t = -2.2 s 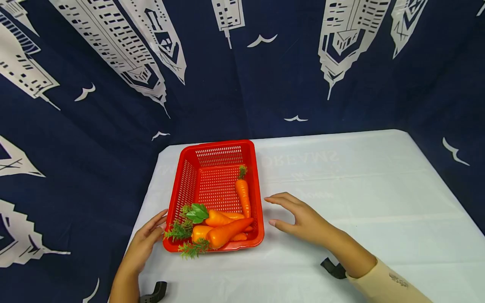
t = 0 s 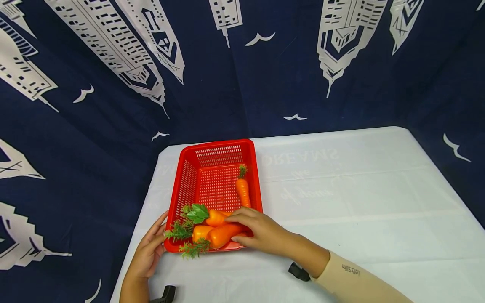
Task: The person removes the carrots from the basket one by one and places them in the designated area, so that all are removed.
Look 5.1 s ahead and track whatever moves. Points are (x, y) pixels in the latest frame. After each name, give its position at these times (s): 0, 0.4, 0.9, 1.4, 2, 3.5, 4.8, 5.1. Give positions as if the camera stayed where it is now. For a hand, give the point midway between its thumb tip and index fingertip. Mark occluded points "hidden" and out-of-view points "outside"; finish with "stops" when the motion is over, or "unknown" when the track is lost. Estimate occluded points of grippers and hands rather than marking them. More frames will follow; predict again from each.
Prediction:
orange carrot with feathery green top: (224, 234) (223, 234) (224, 233) (224, 234) (224, 234) (233, 208) (255, 185) (262, 181)
right hand: (234, 231) (232, 233) (232, 234) (231, 234) (231, 235) (240, 210) (262, 186) (268, 182)

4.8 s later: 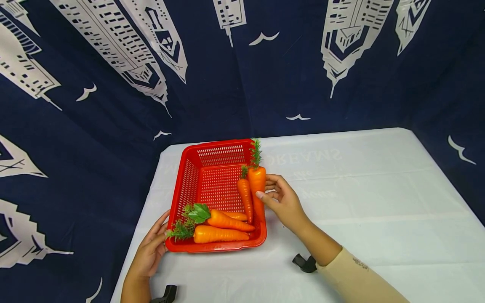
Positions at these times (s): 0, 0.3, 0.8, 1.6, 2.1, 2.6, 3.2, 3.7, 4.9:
orange carrot with feathery green top: (258, 185) (264, 181) (272, 180) (277, 181) (278, 182) (277, 182) stops
right hand: (264, 187) (270, 182) (277, 179) (283, 178) stops

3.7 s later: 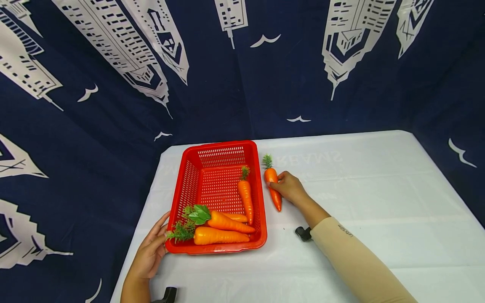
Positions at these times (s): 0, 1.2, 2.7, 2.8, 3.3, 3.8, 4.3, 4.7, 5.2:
right hand: (279, 183) (282, 182) (270, 180) (269, 182) (261, 190) (252, 197) (243, 206) (236, 213) (232, 216)

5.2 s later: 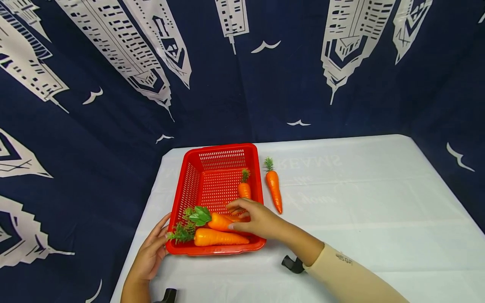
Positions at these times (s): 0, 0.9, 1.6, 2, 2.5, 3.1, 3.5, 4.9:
orange carrot with broad green leaves: (224, 224) (224, 224) (224, 224) (224, 223) (224, 223) (224, 222) (224, 220) (232, 207)
right hand: (232, 218) (227, 222) (225, 223) (225, 223) (225, 223) (225, 220) (225, 218) (234, 202)

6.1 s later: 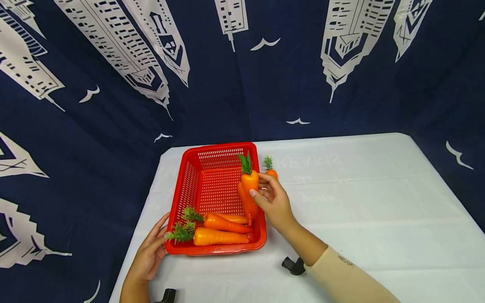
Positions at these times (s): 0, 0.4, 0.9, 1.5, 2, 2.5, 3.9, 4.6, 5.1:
orange carrot with broad green leaves: (251, 188) (256, 184) (267, 179) (279, 177) (283, 177) (286, 180) (289, 184) (285, 184) (285, 184)
right hand: (258, 183) (264, 179) (274, 174) (286, 169) (289, 169) (291, 170) (292, 175) stops

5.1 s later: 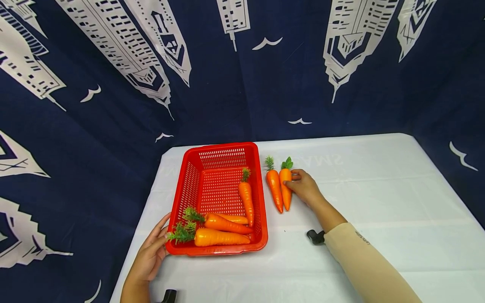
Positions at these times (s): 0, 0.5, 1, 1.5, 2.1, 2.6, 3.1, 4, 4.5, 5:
right hand: (293, 176) (295, 177) (295, 177) (298, 175) (294, 170) (286, 173) (280, 175) (264, 187) (256, 194) (248, 204)

